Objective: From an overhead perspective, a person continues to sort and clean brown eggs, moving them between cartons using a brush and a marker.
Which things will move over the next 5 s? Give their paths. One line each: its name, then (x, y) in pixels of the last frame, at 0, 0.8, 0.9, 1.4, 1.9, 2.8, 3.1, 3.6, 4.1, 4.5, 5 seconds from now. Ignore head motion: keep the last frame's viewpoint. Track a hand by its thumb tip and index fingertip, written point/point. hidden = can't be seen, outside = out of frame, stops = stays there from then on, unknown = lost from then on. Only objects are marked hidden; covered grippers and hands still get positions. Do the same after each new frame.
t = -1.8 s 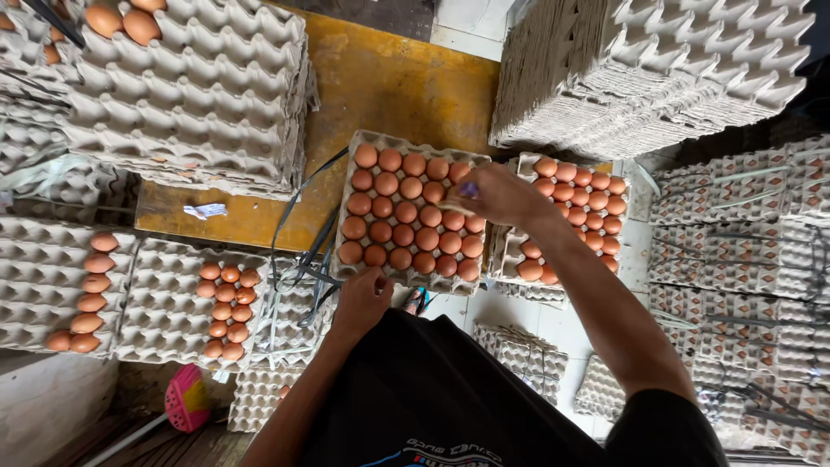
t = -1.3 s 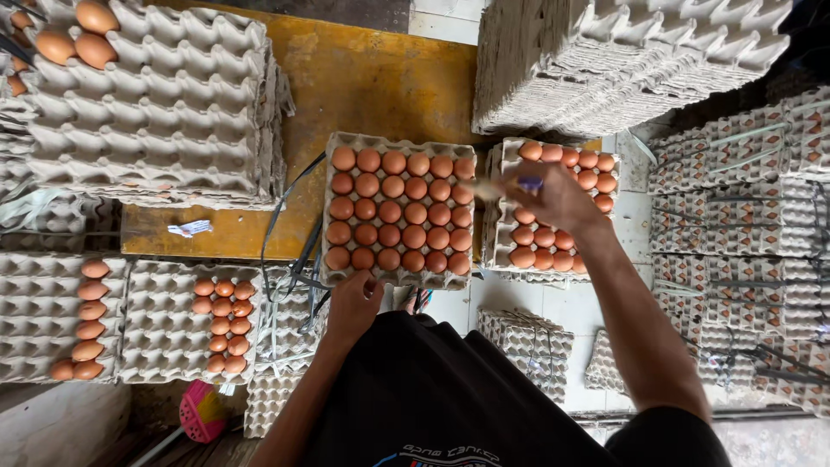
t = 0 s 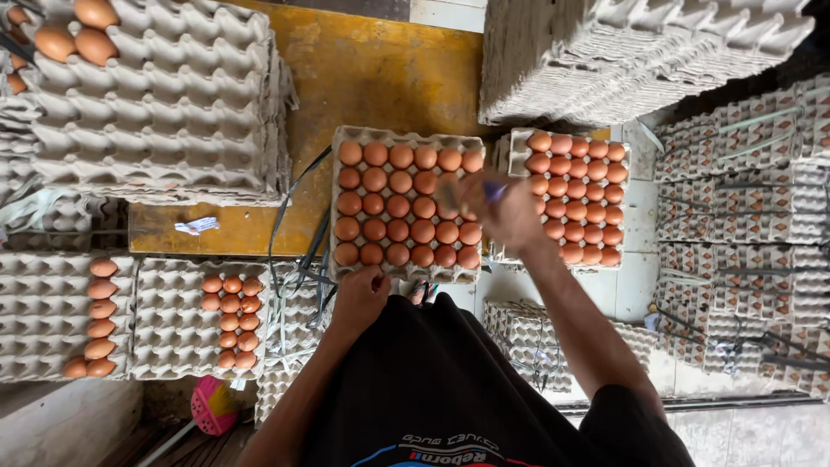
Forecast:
small brush with purple handle: (469, 192) (440, 233) (403, 271) (412, 187) (497, 206) (631, 218) (655, 213) (648, 226) (653, 240) (674, 237) (485, 160)
cardboard tray full of brown eggs: (409, 205) (409, 205) (411, 208) (411, 207) (411, 208) (549, 205) (590, 202) (581, 201) (576, 199) (591, 194) (585, 193)
left hand: (389, 276)/(378, 288) (398, 276)/(383, 286) (398, 274)/(383, 288) (391, 274)/(384, 292) (344, 185)/(336, 190) (482, 177)/(459, 176) (554, 174)/(521, 179) (536, 174)/(512, 185) (533, 195)/(495, 188) (533, 226)/(501, 211) (416, 307)/(412, 321)
right hand: (462, 200)/(462, 198) (442, 251)/(446, 243) (396, 271)/(395, 266) (393, 188)/(406, 180) (484, 191)/(486, 215) (626, 205)/(615, 221) (649, 201)/(638, 218) (644, 196)/(633, 214) (643, 202)/(629, 215) (691, 205)/(668, 213) (474, 154)/(493, 177)

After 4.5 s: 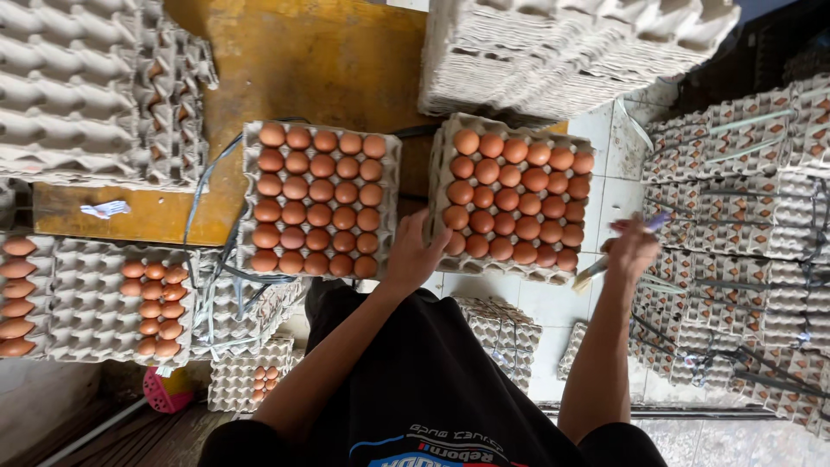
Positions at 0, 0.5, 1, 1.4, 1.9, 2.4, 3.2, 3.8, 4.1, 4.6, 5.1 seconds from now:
small brush with purple handle: (620, 249) (397, 156) (371, 149) (375, 249) (359, 250) (346, 177) (315, 191) (303, 243) (298, 189) (307, 134) (273, 136)
left hand: (450, 231)/(427, 211) (328, 308)/(325, 322) (303, 310)/(300, 320) (302, 303)/(304, 311) (328, 304)/(331, 309) (320, 295)/(314, 304) (289, 271)/(269, 282) (268, 274)/(259, 284) (269, 279)/(262, 281) (271, 275)/(264, 277) (275, 273)/(266, 276)
right hand: (640, 216)/(617, 223) (384, 149)/(406, 175) (357, 137)/(376, 163) (367, 239)/(371, 247) (352, 244)/(354, 245) (337, 160)/(355, 177) (297, 188)/(314, 204) (302, 238)/(302, 235) (291, 181)/(318, 181) (291, 129)/(312, 151) (274, 148)/(284, 146)

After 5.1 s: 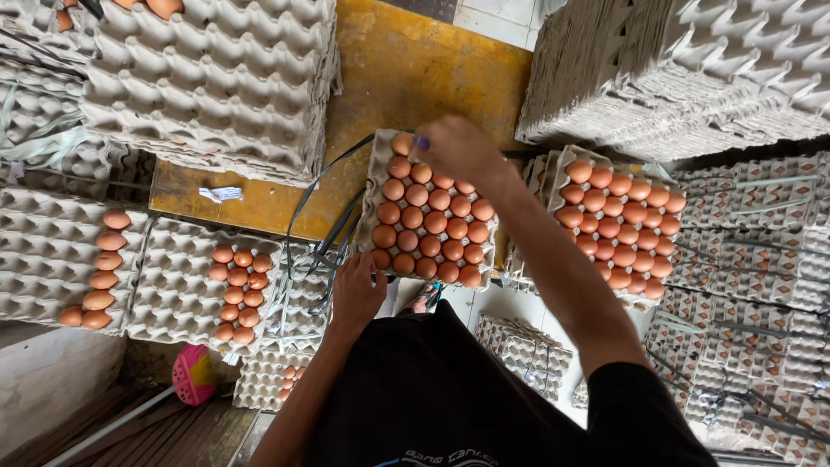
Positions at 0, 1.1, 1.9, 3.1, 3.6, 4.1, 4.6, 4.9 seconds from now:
small brush with purple handle: (418, 147) (457, 162) (367, 164) (350, 205) (512, 249) (391, 257) (446, 282) (454, 260)
right hand: (417, 157)/(424, 156) (457, 169)/(459, 164) (365, 171)/(386, 173) (346, 217)/(351, 207) (518, 260)/(514, 252) (389, 262)/(395, 260) (439, 287)/(438, 277) (459, 258)/(454, 257)

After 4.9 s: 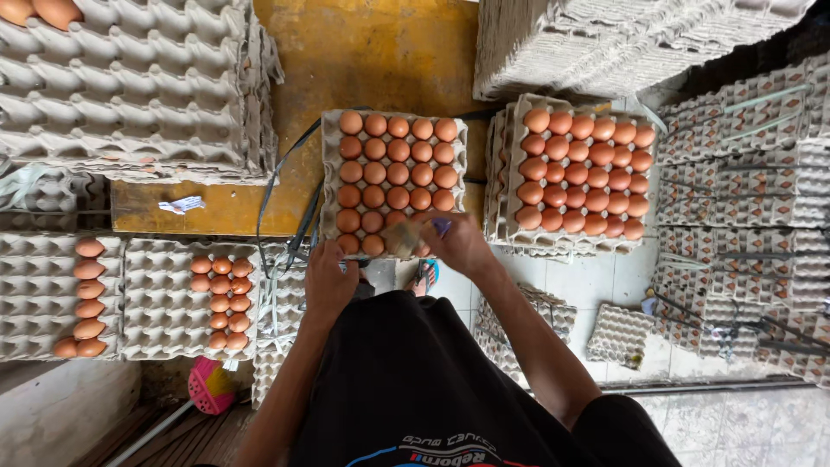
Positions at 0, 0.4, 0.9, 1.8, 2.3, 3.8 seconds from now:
small brush with purple handle: (419, 232) (436, 179) (497, 181) (458, 172) (465, 170) (482, 192)
left hand: (348, 260)/(341, 260) (348, 260)/(344, 260) (333, 207)/(318, 195) (342, 182)/(330, 182) (341, 185)/(326, 178) (344, 175)/(340, 196)
right hand: (423, 229)/(419, 229) (434, 187)/(430, 180) (499, 149)/(486, 164) (444, 180)/(459, 181) (455, 174)/(469, 174) (470, 181)/(471, 186)

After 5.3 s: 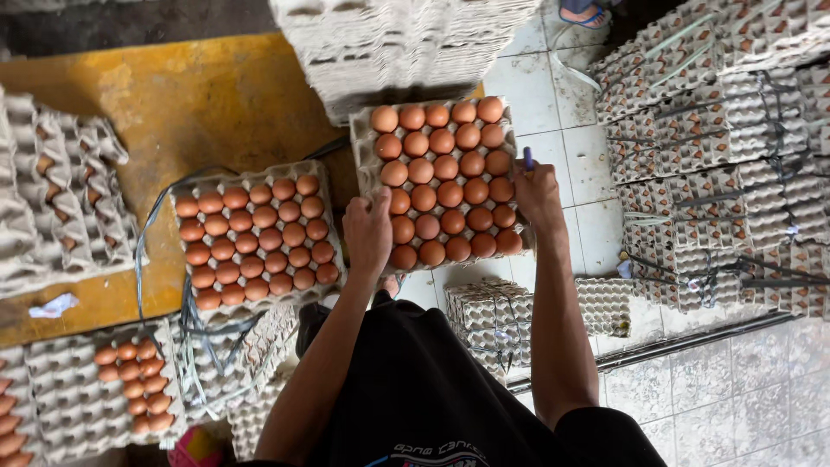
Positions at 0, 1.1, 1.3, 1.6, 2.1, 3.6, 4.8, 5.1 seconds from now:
small brush with purple handle: (529, 171) (312, 233) (287, 250) (271, 258) (271, 255) (42, 393) outside outside
cardboard tray full of brown eggs: (444, 182) (404, 186) stops
brown egg: (252, 267) (252, 267) (252, 267) (252, 266) (258, 264) (45, 417) (126, 388) (126, 388)
left hand: (390, 194)/(379, 210) (250, 309)/(244, 327) (247, 314)/(245, 321) (242, 321)/(242, 325) (230, 331)/(235, 334) (234, 365)/(253, 368) (203, 398)/(218, 405) (180, 383)/(195, 388)
right hand: (510, 168)/(510, 166) (302, 220)/(308, 231) (264, 233)/(266, 240) (259, 275)/(273, 257) (259, 274)/(271, 254) (61, 415)/(30, 401) outside outside

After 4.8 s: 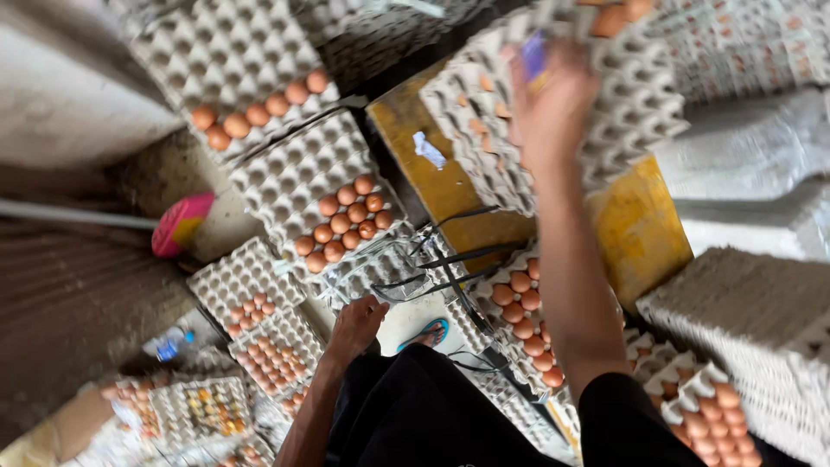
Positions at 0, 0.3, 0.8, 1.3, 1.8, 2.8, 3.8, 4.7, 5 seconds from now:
small brush with purple handle: (536, 71) (633, 13) (599, 1) (722, 237) (550, 332) (675, 414) (641, 325) (614, 375) (642, 358)
brown egg: (610, 21) (610, 21) (593, 14) (692, 217) (550, 321) (559, 327) stops
left hand: (385, 307)/(379, 320) (406, 290)/(400, 301) (410, 293)/(403, 307) (413, 288)/(410, 297) (488, 287)/(475, 290) (559, 268)/(548, 265) (505, 380)/(488, 374) (508, 377)/(507, 367) (500, 376)/(500, 367)
right hand: (504, 58)/(523, 56) (600, 27)/outside (583, 31)/outside (670, 223)/(692, 199) (535, 331)/(550, 317) (693, 416)/(673, 404) (641, 309)/(633, 310) (610, 365)/(602, 373) (643, 350)/(641, 349)

